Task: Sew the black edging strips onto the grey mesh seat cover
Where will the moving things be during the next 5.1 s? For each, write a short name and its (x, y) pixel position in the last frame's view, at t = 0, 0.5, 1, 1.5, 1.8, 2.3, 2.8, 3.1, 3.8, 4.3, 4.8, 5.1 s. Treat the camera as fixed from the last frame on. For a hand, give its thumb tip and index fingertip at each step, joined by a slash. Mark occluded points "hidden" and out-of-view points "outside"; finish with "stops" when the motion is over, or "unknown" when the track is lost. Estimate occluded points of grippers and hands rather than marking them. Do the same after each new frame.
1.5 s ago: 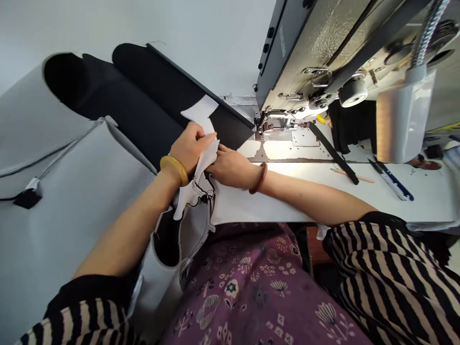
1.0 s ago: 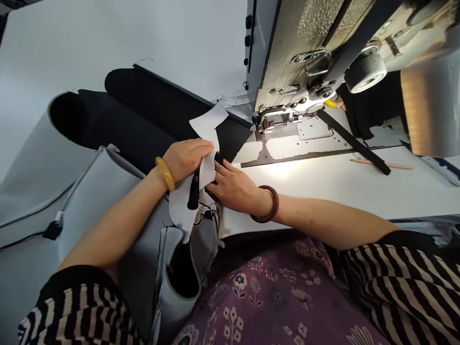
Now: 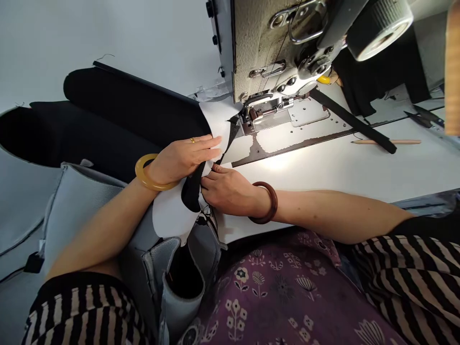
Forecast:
grey mesh and black seat cover: (93, 187) (91, 186) (93, 187) (94, 187) (96, 180) (129, 197) (122, 206) (115, 198) (116, 198) (117, 198) (119, 198) (134, 200)
left hand: (204, 153)/(220, 158) (213, 153)/(224, 154) (210, 151)/(225, 151) (210, 149)/(225, 149) (205, 147)/(227, 151) (230, 149)/(237, 148) (220, 145)/(230, 143) (220, 144)/(226, 146) (220, 146)/(232, 140) (223, 145)/(235, 134) (222, 140)/(234, 138) (238, 139)/(249, 138)
right hand: (203, 189)/(207, 194) (204, 190)/(207, 194) (204, 191)/(208, 195) (204, 191)/(209, 196) (204, 189)/(211, 195) (246, 186)/(249, 191) (236, 174)/(234, 165) (235, 179)/(230, 138) (234, 180)/(230, 146) (232, 172)/(229, 153) (245, 161)/(242, 165) (257, 158)/(255, 159)

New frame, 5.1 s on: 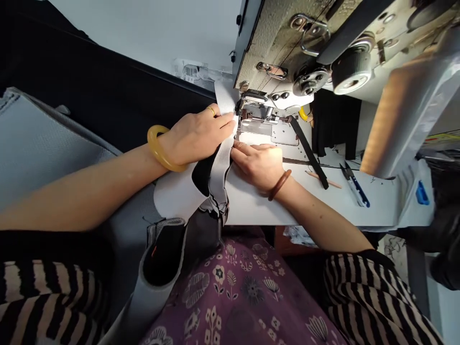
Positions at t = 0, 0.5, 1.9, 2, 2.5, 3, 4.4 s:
grey mesh and black seat cover: (65, 144) (68, 139) (75, 134) (75, 137) (68, 137) (68, 136) (73, 136)
left hand: (223, 130)/(233, 135) (226, 127)/(234, 128) (222, 132)/(231, 130) (222, 132)/(231, 129) (223, 137)/(225, 139) stops
right hand: (233, 156)/(231, 157) (236, 152)/(231, 155) (231, 156)/(222, 155) (230, 155)/(220, 153) (229, 157)/(218, 157) (229, 158)/(223, 162) (229, 158)/(222, 153)

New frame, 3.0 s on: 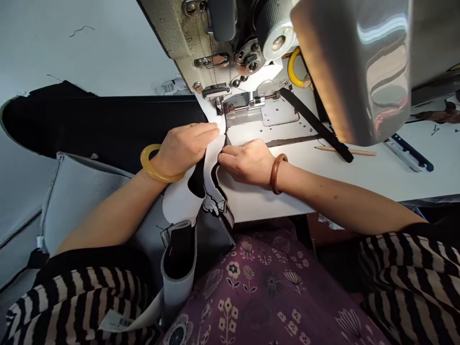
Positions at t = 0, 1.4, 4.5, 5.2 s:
grey mesh and black seat cover: (90, 180) (96, 178) (100, 168) (96, 160)
left hand: (210, 137)/(218, 139) (213, 139)/(218, 143) (203, 137)/(221, 138) (205, 125)/(218, 129)
right hand: (224, 158)/(223, 162) (225, 158)/(221, 154) (236, 153)/(232, 154) (239, 143)/(232, 143)

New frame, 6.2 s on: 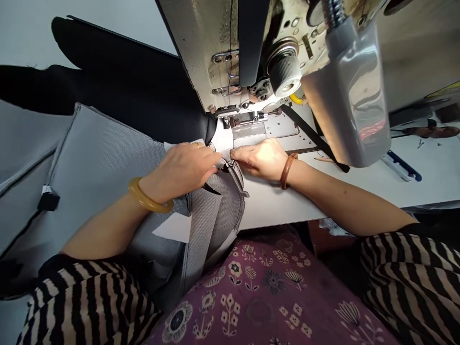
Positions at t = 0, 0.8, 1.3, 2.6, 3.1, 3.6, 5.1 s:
grey mesh and black seat cover: (111, 153) (115, 151) (112, 145) hidden (108, 115) (106, 105) (112, 112)
left hand: (213, 168)/(213, 162) (211, 157)/(221, 161) unknown

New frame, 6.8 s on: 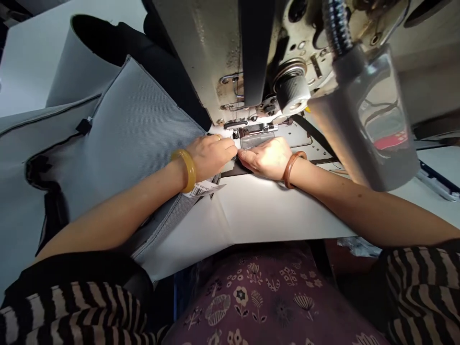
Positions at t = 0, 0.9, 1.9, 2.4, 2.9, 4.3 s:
left hand: (221, 153)/(226, 157) (222, 152)/(225, 153) (220, 156)/(228, 150) (224, 156)/(227, 149) (209, 154)/(225, 153) (230, 169)/(230, 144)
right hand: (241, 156)/(245, 162) (242, 153)/(242, 153) (243, 159)/(237, 152) (245, 155)/(237, 146) (247, 157)/(240, 150) (238, 145)/(240, 139)

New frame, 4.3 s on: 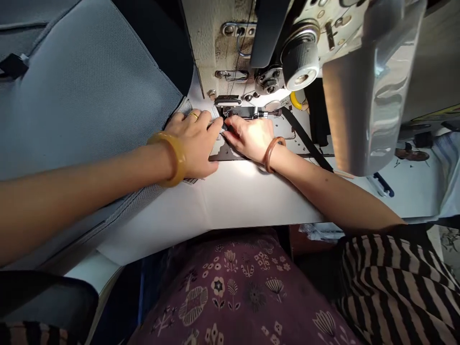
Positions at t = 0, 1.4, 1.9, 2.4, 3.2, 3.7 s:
grey mesh and black seat cover: (93, 77) (91, 60) (83, 62) (85, 61) (80, 69) (73, 69)
left hand: (215, 154)/(216, 128) (198, 139)/(214, 136) (199, 139)/(207, 137) (199, 133)/(209, 129) stops
right hand: (225, 130)/(227, 124) (229, 144)/(225, 131) (230, 144)/(229, 131) (223, 153)/(221, 147) stops

